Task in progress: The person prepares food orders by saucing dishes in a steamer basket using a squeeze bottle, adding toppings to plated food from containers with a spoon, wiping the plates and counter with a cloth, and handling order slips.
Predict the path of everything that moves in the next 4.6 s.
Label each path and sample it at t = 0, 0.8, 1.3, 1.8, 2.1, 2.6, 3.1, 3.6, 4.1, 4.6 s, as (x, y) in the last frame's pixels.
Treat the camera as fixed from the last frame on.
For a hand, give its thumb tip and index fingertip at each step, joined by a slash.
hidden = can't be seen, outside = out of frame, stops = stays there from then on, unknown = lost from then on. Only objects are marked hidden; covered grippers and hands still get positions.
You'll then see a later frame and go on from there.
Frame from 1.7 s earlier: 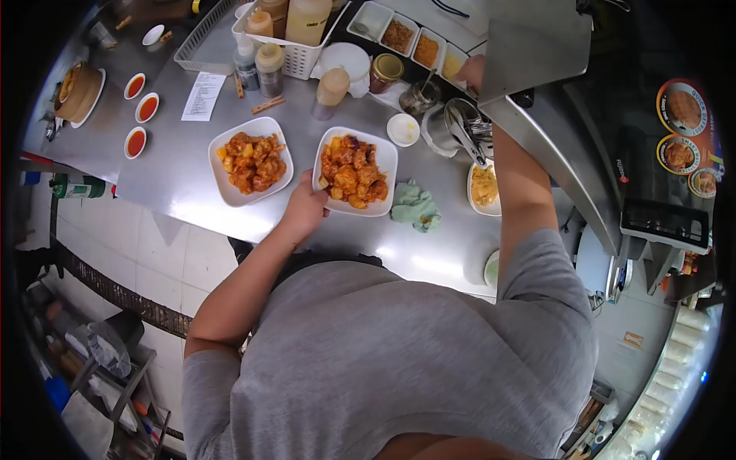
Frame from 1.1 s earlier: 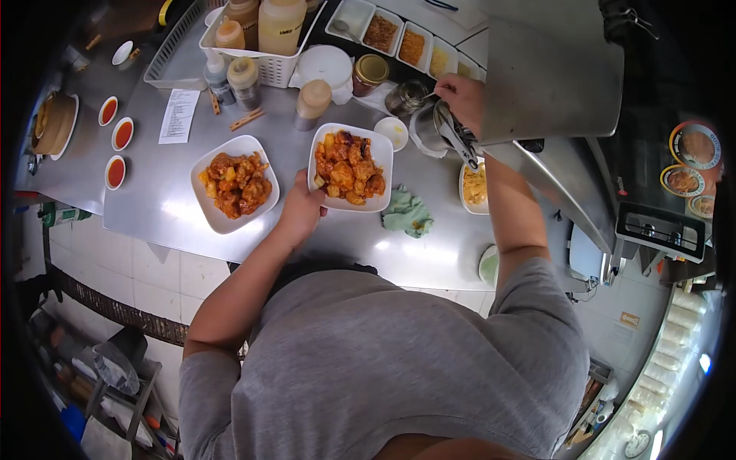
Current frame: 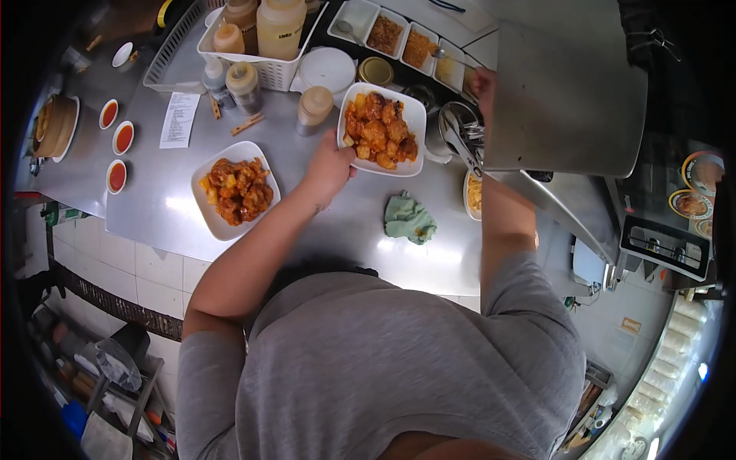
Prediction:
white square plate of glazed chicken with dried chilies: (382, 130) (378, 130) (357, 192) (250, 299) (245, 300) (320, 239) (323, 222) stops
white square plate of sweet and sour meat: (236, 190) (236, 190) (236, 190) (236, 190) (236, 190) (236, 190) (236, 190) (226, 191) (216, 193) (128, 210)
small metal spoon: (453, 59) (426, 51) (356, 90) (245, 180) (457, 83) hidden hidden hidden hidden hidden
green cloth: (409, 219) (409, 219) (409, 219) (409, 219) (409, 219) (409, 219) (356, 280) (260, 155) (352, 189) (421, 218)
left hand: (353, 151)/(349, 136) (348, 152)/(344, 137) (324, 219)/(320, 197) (238, 335)/(229, 315) (237, 335)/(230, 317) (298, 267)/(294, 248) (182, 204)/(183, 190) (188, 171)/(193, 165) (179, 185)/(185, 178) (105, 239)/(112, 219)
right hand: (486, 71)/(482, 72) (442, 51)/(439, 53) (489, 82)/(489, 81) (285, 184)/(283, 179) (489, 99)/(485, 98) (461, 91)/(474, 89) (355, 294)/(357, 281) (248, 164)/(257, 157) (357, 197)/(378, 182) (369, 253)/(371, 240)

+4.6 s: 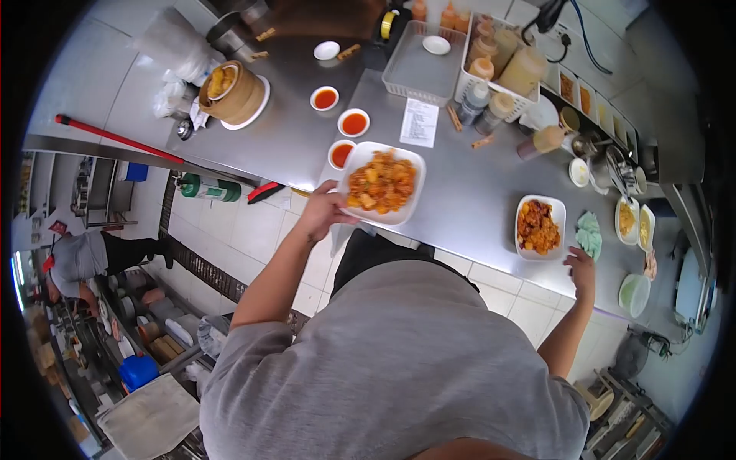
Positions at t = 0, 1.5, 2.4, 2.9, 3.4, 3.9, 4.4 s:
white square plate of sweet and sour meat: (382, 183) (280, 138) stops
bamboo steamer basket with food on a white plate: (233, 94) (225, 89) (261, 34) stops
bunch of wooden clothespins: hidden (346, 8) (472, 164) (503, 172) (513, 144) stops
single wooden clothespin: hidden hidden hidden hidden hidden (577, 236) (292, 118)
left hand: (343, 203)/(348, 188) (219, 115)/(226, 116) (277, 72)/(270, 64) (415, 204)/(423, 179) (377, 237)/(383, 222) (375, 243)/(385, 231) (349, 243)/(358, 231)
right hand: (568, 254)/(566, 246) (320, 15)/(324, 12) (445, 159)/(456, 165) (503, 175)/(518, 172) (551, 226)/(555, 222) (588, 236)/(587, 238) (584, 212)/(597, 215)

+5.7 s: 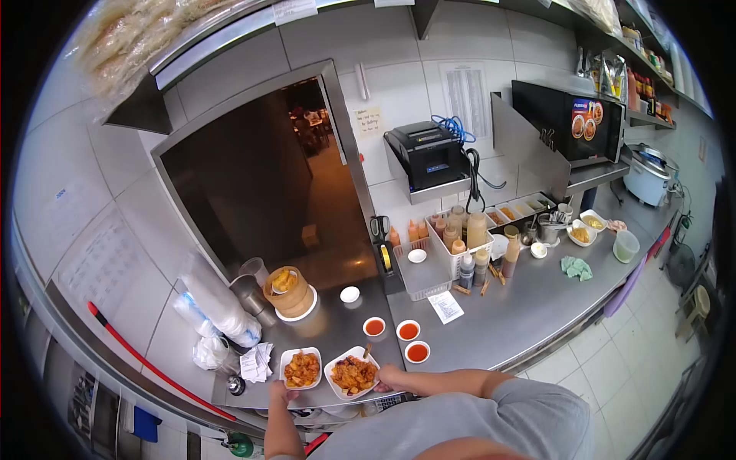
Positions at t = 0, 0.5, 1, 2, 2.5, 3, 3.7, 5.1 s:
white square plate of glazed chicken with dried chilies: (353, 374) (333, 366) stops
white paper order slip: (393, 2) (394, 5) (394, 9) (263, 38) (239, 196) (253, 339) (216, 344) (235, 344)
left hand: (282, 382)/(284, 381) (309, 297)/(293, 281) outside/(399, 1) (244, 42)/(251, 41) unknown
right hand: (373, 379)/(373, 381) (433, 325)/(430, 325) (502, 276)/(494, 276) (406, 298)/(401, 295) unknown

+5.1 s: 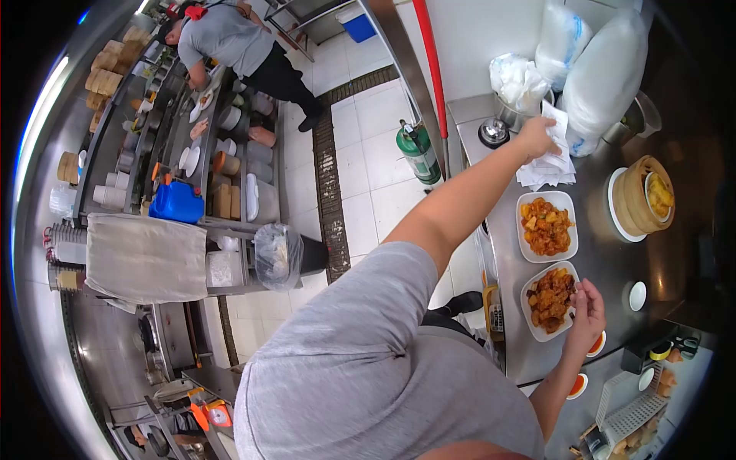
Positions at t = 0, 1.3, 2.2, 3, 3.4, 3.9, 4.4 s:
stack of paper order slips: (545, 169) (549, 163) (488, 109) (474, 111) stops
left hand: (555, 153)/(553, 123) (542, 165)/(539, 149) (482, 100)/(478, 105) (448, 172)/(425, 154) (415, 317)/(410, 296) (457, 414)/(463, 403) (338, 423)/(335, 418)
right hand: (582, 293)/(586, 281) (578, 290)/(580, 280) (590, 295)/(591, 287) (600, 378)/(604, 369) (564, 450)/(572, 442) outside outside

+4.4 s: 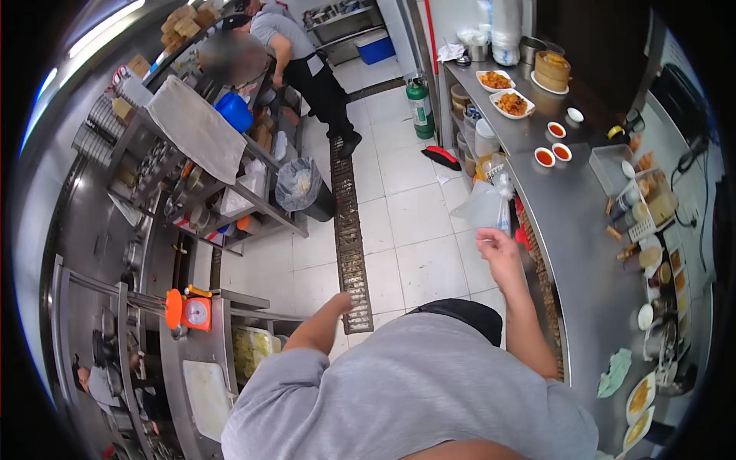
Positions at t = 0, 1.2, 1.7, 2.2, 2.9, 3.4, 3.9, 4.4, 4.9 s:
green cloth: (615, 373) (612, 364) (528, 239) (615, 366) outside outside outside (608, 360) (592, 264)
round clear plastic tub of green herbs: hidden outside outside outside outside outside (608, 431) (593, 315) (502, 253)
pink cloth: hidden outside outside outside outside outside outside (615, 332) (583, 237)
left hand: (350, 306)/(346, 304) (577, 324)/(580, 319) (604, 230)/(607, 231) (577, 202)/(578, 205) (623, 372)/(623, 372) outside/(606, 454) (615, 417)/(615, 410) (579, 302)/(575, 295) (482, 248)/(477, 247)
right hand: (480, 244)/(480, 233) (618, 367)/(628, 360) (551, 245)/(543, 230) (608, 340)/(623, 352) outside outside outside (605, 340)/(619, 330) (582, 237)/(587, 228)

